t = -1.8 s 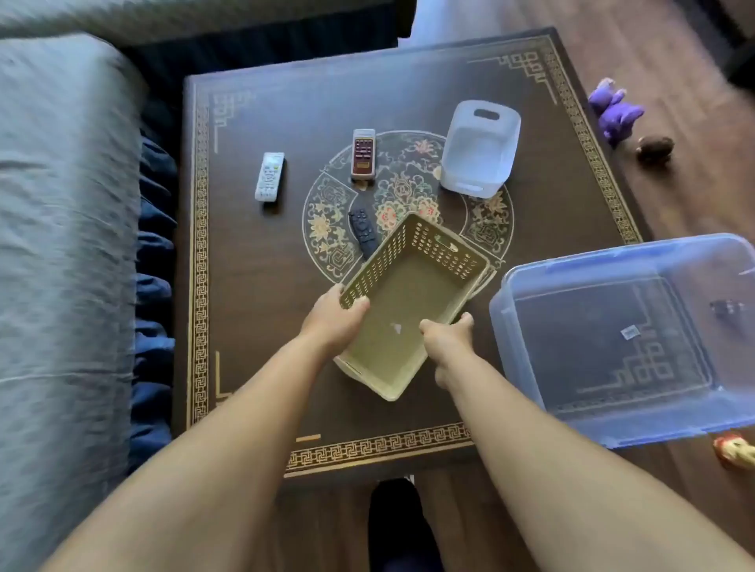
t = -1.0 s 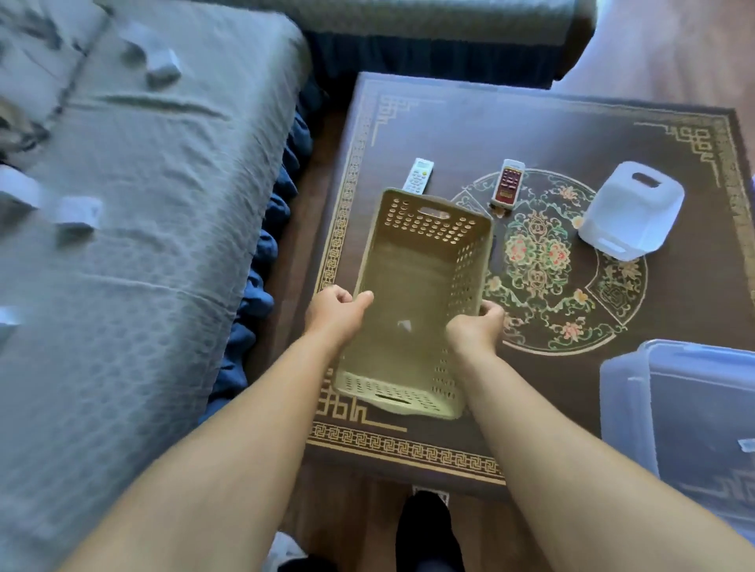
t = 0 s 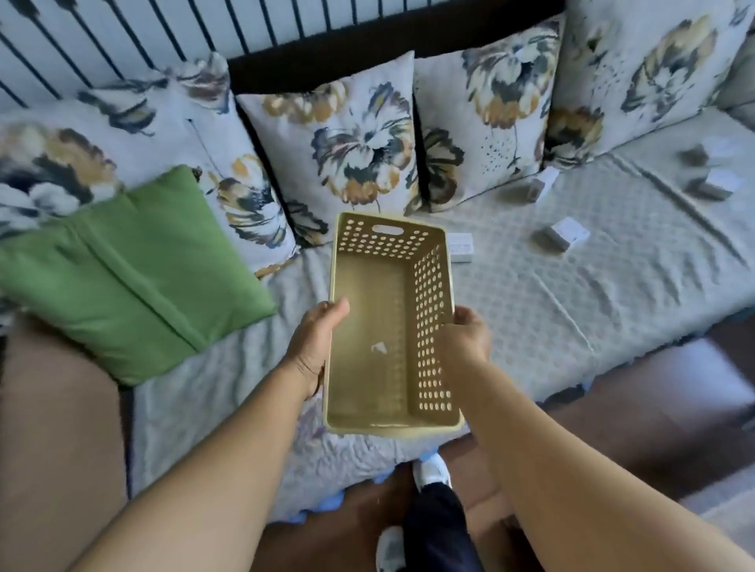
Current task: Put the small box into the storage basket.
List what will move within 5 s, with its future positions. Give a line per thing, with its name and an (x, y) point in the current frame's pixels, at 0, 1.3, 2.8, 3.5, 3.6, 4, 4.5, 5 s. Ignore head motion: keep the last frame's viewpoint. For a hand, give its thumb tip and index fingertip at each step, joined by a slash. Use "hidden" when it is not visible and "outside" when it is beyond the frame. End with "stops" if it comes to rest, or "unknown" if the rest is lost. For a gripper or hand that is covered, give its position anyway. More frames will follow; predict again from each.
olive perforated basket: (390, 324) (260, 366) (413, 237) (415, 227) (420, 229) (407, 234) (382, 252) (410, 227)
small white box: hidden (321, 332) (411, 225) (415, 217) (419, 219) (407, 224) (380, 244) (410, 214)
small white box: (460, 246) (460, 246) (460, 246) (449, 229) (451, 231) (444, 251) (445, 253) (409, 265)
left hand: (351, 296)/(355, 313) (238, 364)/(228, 365) (402, 228)/(389, 230) (404, 215)/(383, 224) (408, 218)/(391, 227) (395, 225)/(378, 229) (370, 247)/(358, 248) (401, 217)/(377, 219)
right hand: (448, 337)/(438, 311) (321, 353)/(326, 322) (461, 252)/(447, 224) (451, 224)/(458, 213) (446, 227)/(455, 220) (446, 229)/(444, 235) (447, 264)/(438, 237) (403, 260)/(412, 240)

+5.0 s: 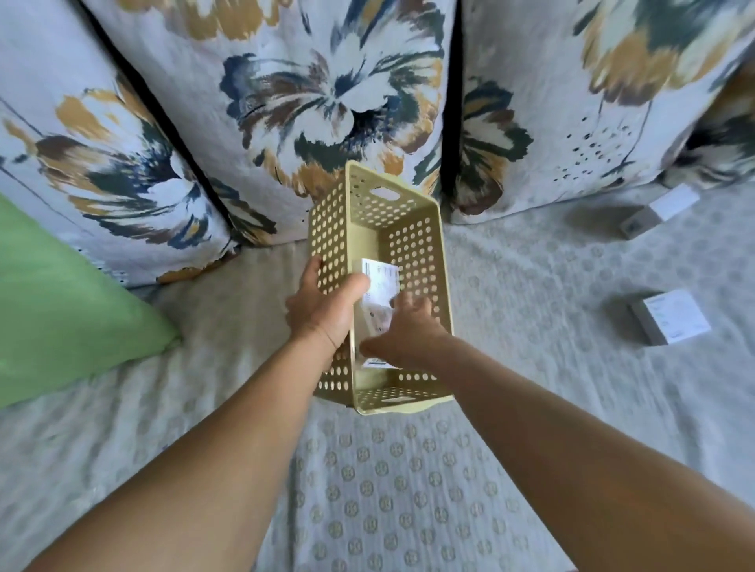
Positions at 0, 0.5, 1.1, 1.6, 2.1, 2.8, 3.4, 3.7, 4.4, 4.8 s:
olive perforated basket: (383, 289) (535, 301) (617, 277) (628, 271) (655, 271) (655, 247) outside outside outside outside
small white box: (379, 281) (537, 247) (609, 232) (619, 225) (642, 224) (639, 205) hidden hidden outside outside
small white box: (380, 333) (511, 303) (609, 284) (621, 271) (644, 276) (645, 251) outside outside outside outside
small white box: (670, 317) (670, 317) (639, 312) (601, 324) (636, 334) (645, 304) outside outside outside outside
small white box: (659, 211) (659, 211) (659, 211) (659, 211) (659, 211) (648, 203) outside outside outside outside
left hand: (364, 277)/(334, 253) (531, 277)/(489, 255) (613, 261)/(576, 249) (636, 251)/(562, 239) (660, 251)/(592, 243) (651, 238)/(617, 227) outside outside outside outside
right hand: (357, 348)/(392, 295) (504, 286)/(538, 264) (653, 329)/(658, 287) (619, 317)/(614, 278) (634, 266)/(648, 240) (653, 206)/(674, 178) outside outside outside outside

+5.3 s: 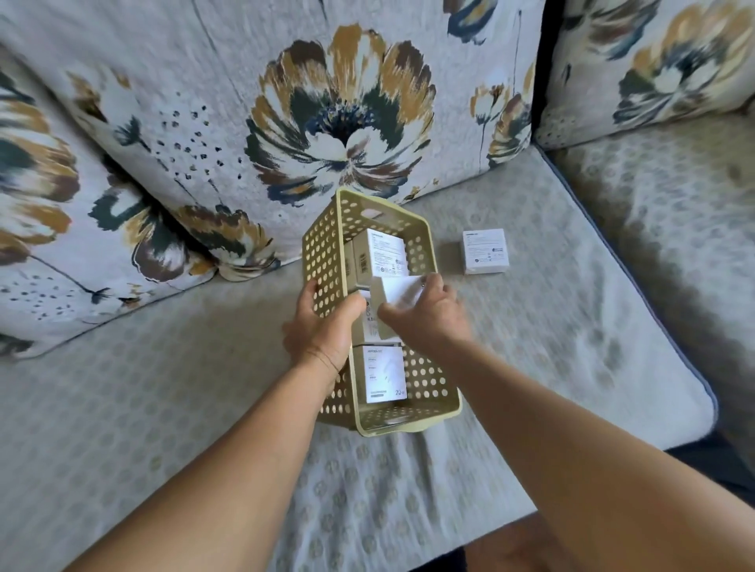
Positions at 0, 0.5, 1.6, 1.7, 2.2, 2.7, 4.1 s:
olive perforated basket: (380, 313) (409, 292) (453, 260) (450, 265) (409, 280) (442, 262) outside
small white box: (350, 262) (379, 249) (418, 221) (419, 225) (380, 246) hidden outside
small white box: (369, 323) (400, 310) (449, 281) (445, 287) (409, 303) (435, 284) outside
small white box: (381, 373) (412, 346) (463, 310) (456, 317) (416, 330) (451, 315) outside
small white box: (381, 255) (412, 235) (456, 204) (457, 210) (411, 232) (446, 210) outside
small white box: (399, 300) (414, 290) (448, 259) (447, 264) (410, 281) (430, 263) outside
small white box: (485, 251) (485, 251) (495, 252) (495, 253) (475, 261) (458, 260) outside
left hand: (362, 294)/(326, 272) (390, 279)/(372, 270) (438, 245)/(405, 244) (437, 249)/(404, 246) (396, 266)/(368, 263) (430, 245)/(390, 239) outside
right hand: (379, 305)/(425, 277) (448, 248)/(462, 229) (484, 252)/(500, 237) (493, 256)/(502, 242) (457, 282)/(477, 249) (452, 279)/(466, 232) outside

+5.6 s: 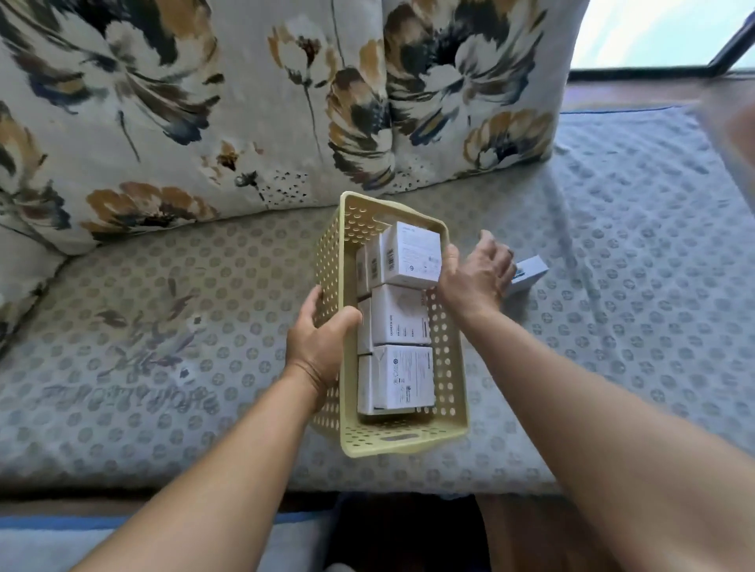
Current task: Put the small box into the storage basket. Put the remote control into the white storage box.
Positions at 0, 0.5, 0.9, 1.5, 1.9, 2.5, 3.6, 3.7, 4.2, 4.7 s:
olive perforated basket: (390, 326) (424, 277) (433, 266) (594, 257) outside outside hidden hidden hidden hidden
small white box: (362, 270) (410, 223) (424, 209) (627, 164) hidden hidden hidden hidden hidden hidden
small white box: (365, 326) (413, 265) (425, 254) (592, 238) hidden hidden hidden hidden hidden hidden
small white box: (366, 387) (418, 310) (429, 299) (564, 310) hidden hidden hidden hidden hidden hidden
small white box: (376, 262) (420, 216) (435, 201) (652, 157) hidden hidden hidden hidden hidden hidden
small white box: (400, 315) (440, 258) (454, 246) (636, 230) outside hidden hidden hidden hidden hidden
small white box: (403, 376) (433, 322) (440, 311) (584, 326) outside outside hidden hidden hidden hidden
small white box: (412, 255) (430, 229) (442, 217) (650, 187) outside outside hidden hidden hidden hidden
small white box: (526, 274) (519, 267) (505, 202) (665, 227) outside hidden hidden hidden hidden hidden
left hand: (358, 311)/(327, 279) (421, 247)/(377, 239) (432, 233)/(388, 220) (629, 193)/(558, 169) outside unknown
right hand: (452, 242)/(486, 227) (499, 279)/(546, 247) (486, 213)/(513, 182) (646, 199)/(703, 207) outside unknown

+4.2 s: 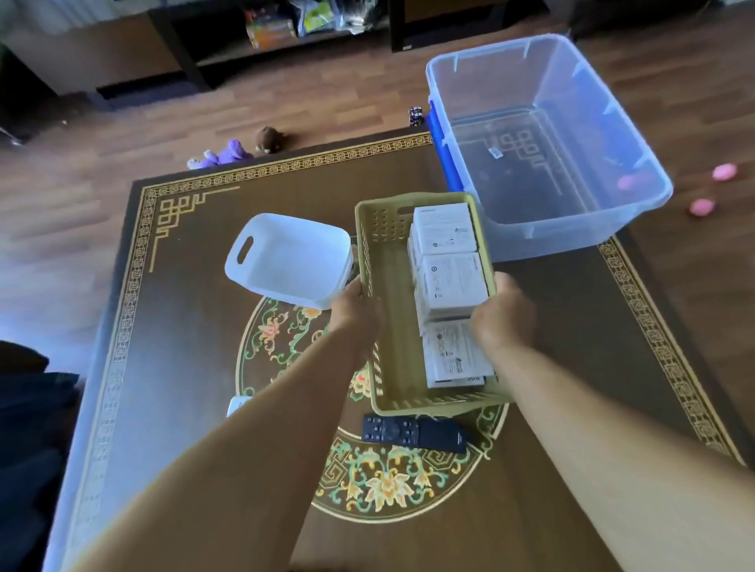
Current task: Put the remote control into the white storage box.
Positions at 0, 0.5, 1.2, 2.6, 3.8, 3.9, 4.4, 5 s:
olive perforated basket: (429, 304) (414, 299) stops
small white box: (457, 351) (433, 347) (445, 337) stops
small white box: (445, 230) (428, 232) stops
small white box: (453, 283) (429, 279) (439, 280) stops
white storage box: (289, 259) (289, 259) (290, 263) (192, 467) (287, 460) (281, 464) (224, 516) outside
red and white remote: (238, 406) (238, 406) (238, 406) (193, 451) (289, 470) (281, 473) (208, 495) outside
black remote: (414, 433) (414, 433) (414, 433) (414, 433) (366, 419) (334, 414) (211, 511) outside
left hand: (368, 304)/(385, 291) (340, 278)/(356, 282) (273, 311)/(289, 323) (124, 516)/(140, 475) (253, 474)/(242, 454) (247, 478)/(234, 457) (165, 552)/(175, 530) outside
right hand: (497, 297)/(483, 286) (441, 279)/(448, 243) (306, 310)/(303, 310) (179, 475)/(218, 432) (370, 443)/(383, 406) (324, 444)/(349, 406) (181, 525)/(223, 479) outside/(275, 570)

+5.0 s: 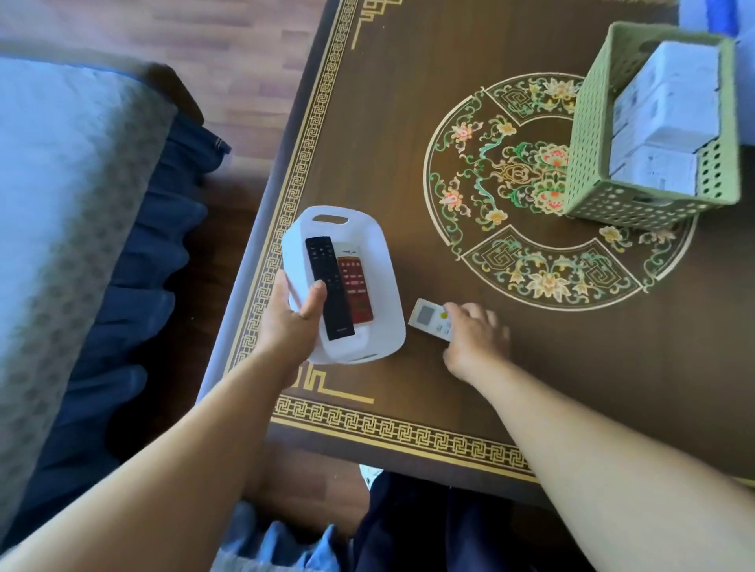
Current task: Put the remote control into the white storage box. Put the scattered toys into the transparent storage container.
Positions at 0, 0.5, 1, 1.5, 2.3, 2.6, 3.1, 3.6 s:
white storage box: (343, 284) (361, 294) (422, 245) (485, 165) (513, 141) stops
red and white remote: (354, 287) (368, 296) (440, 228) (499, 171) (541, 152) (541, 152) (541, 152) hidden
black remote: (329, 287) (347, 295) (410, 229) (477, 173) (517, 147) stops
white remote: (439, 322) (387, 277) (387, 246) (457, 172) (501, 143) stops
transparent container with blue latches: (725, 41) (725, 41) (725, 41) (725, 41) (725, 41) (725, 41) (725, 41) outside
left hand: (322, 276)/(308, 261) (333, 286)/(318, 268) (386, 235)/(393, 243) (448, 166)/(456, 160) (558, 107)/(532, 88) (698, 50)/(671, 44) outside outside
right hand: (451, 345)/(446, 305) (364, 302)/(398, 263) (398, 233)/(423, 213) (541, 199)/(527, 195) (566, 107)/(568, 113) outside outside outside

